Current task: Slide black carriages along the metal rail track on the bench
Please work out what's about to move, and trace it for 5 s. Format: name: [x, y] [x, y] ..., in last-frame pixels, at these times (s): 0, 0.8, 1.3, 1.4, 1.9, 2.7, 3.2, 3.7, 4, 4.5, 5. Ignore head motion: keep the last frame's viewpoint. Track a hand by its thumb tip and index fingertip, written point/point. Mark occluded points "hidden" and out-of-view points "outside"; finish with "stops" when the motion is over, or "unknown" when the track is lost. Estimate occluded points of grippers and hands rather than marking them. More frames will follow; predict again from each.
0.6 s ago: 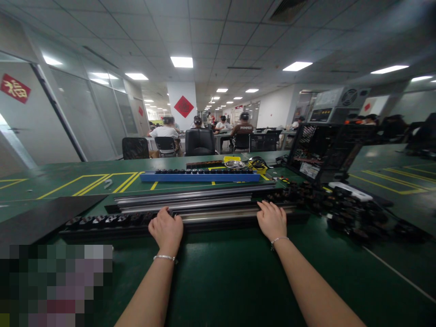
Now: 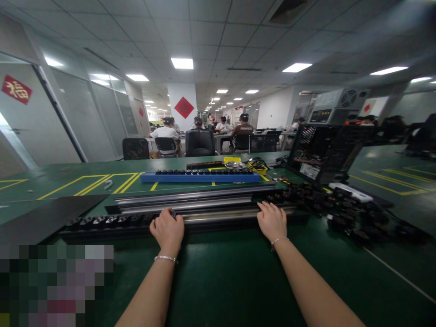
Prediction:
black carriage block with white markings: [172, 213] [182, 214] [187, 215] [187, 215] [189, 213] [190, 214] [195, 213] [198, 213] [201, 214] [205, 214] [206, 215]
left hand: [175, 216]/[171, 210] [184, 216]/[180, 210] [190, 216]/[186, 210] [190, 216]/[186, 210] [191, 216]/[186, 208] [192, 216]/[188, 209] [197, 216]/[193, 210] [199, 218]/[196, 210] [200, 218]/[198, 210] [203, 220]/[201, 211] [203, 221]/[203, 212]
right hand: [262, 212]/[258, 204] [263, 212]/[258, 204] [262, 212]/[258, 205] [263, 212]/[258, 205] [262, 212]/[258, 205] [263, 212]/[258, 205] [262, 212]/[258, 204] [262, 212]/[258, 205] [262, 212]/[258, 205] [261, 211]/[257, 204] [227, 217]/[223, 208]

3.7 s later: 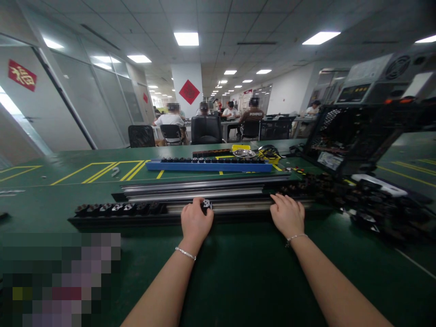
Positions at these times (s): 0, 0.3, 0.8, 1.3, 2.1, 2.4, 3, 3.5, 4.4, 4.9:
black carriage block with white markings: [206, 204] [209, 205] [213, 205] [215, 206] [218, 204] [220, 204] [227, 204] [233, 203] [236, 203] [241, 203]
left hand: [206, 209]/[204, 201] [208, 209]/[206, 201] [211, 211]/[209, 202] [211, 212]/[211, 202] [208, 210]/[213, 201] [209, 210]/[214, 205] stops
right hand: [276, 205]/[271, 196] [276, 204]/[271, 197] [275, 203]/[270, 196] [237, 208]/[232, 199] [215, 205]/[217, 201] [216, 205]/[218, 202] [223, 205]/[225, 202] [229, 205]/[231, 202] [231, 205]/[233, 203] [238, 205]/[239, 203]

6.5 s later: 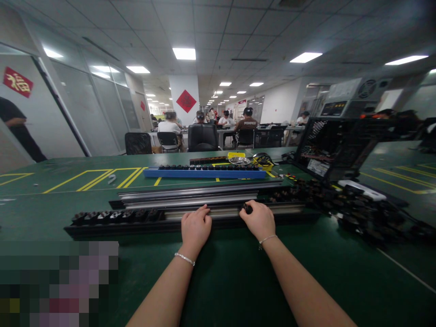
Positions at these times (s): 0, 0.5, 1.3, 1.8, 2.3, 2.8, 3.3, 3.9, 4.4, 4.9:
black carriage block with white markings: [248, 209] [252, 208] [255, 209] [259, 208] [262, 208] [265, 208] [268, 207] [271, 207] [274, 207] [277, 207]
right hand: [244, 209]/[245, 208] [249, 209]/[250, 208] [251, 209]/[252, 208] [256, 208]/[256, 207] [258, 208]/[258, 206] [260, 208]/[260, 206] [263, 208]/[264, 205] [267, 208]/[268, 205] [270, 207]/[271, 204] [273, 207]/[274, 204]

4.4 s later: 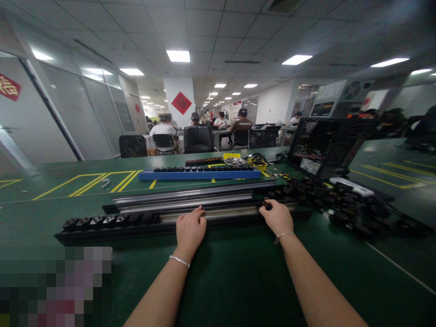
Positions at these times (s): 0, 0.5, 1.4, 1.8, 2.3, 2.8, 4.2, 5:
black carriage block with white markings: [268, 206] [271, 206] [274, 207] [278, 206] [282, 206] [286, 207] [294, 206] [302, 206]
right hand: [263, 206]/[264, 203] [267, 206]/[268, 203] [271, 206]/[271, 203] [274, 206]/[275, 202] [277, 206]/[278, 202] [282, 207]/[283, 201] [289, 206]/[289, 202] [295, 206]/[298, 201]

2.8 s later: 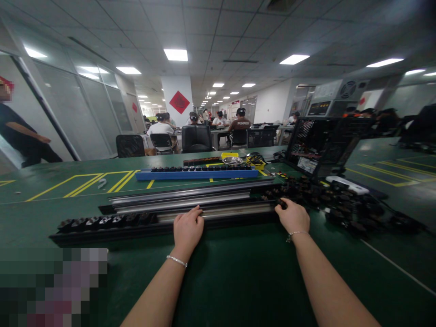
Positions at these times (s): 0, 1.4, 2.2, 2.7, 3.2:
black carriage block with white markings: [283, 205] [291, 204] [299, 204] [304, 204] [308, 204]
right hand: [279, 205]/[281, 200] [286, 204]/[286, 200] [292, 205]/[295, 200] [297, 204]/[301, 200] [301, 204]/[305, 200]

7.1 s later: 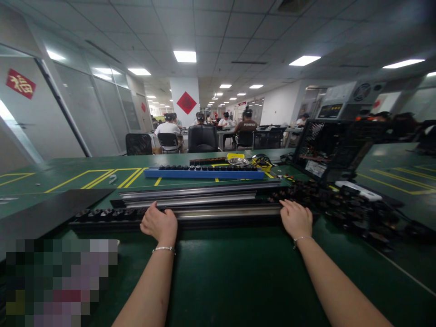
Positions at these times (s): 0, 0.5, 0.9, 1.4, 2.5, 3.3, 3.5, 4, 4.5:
black carriage block with white markings: hidden hidden hidden [174, 210] [183, 209] [189, 209] [191, 210] [195, 210] [199, 209]
left hand: [164, 209]/[156, 203] [166, 209]/[158, 203] [170, 210]/[162, 202] [176, 210]/[170, 201] [186, 210]/[180, 201] [191, 210]/[184, 198] [193, 210]/[186, 198] [198, 210]/[192, 199] [203, 211]/[195, 200]

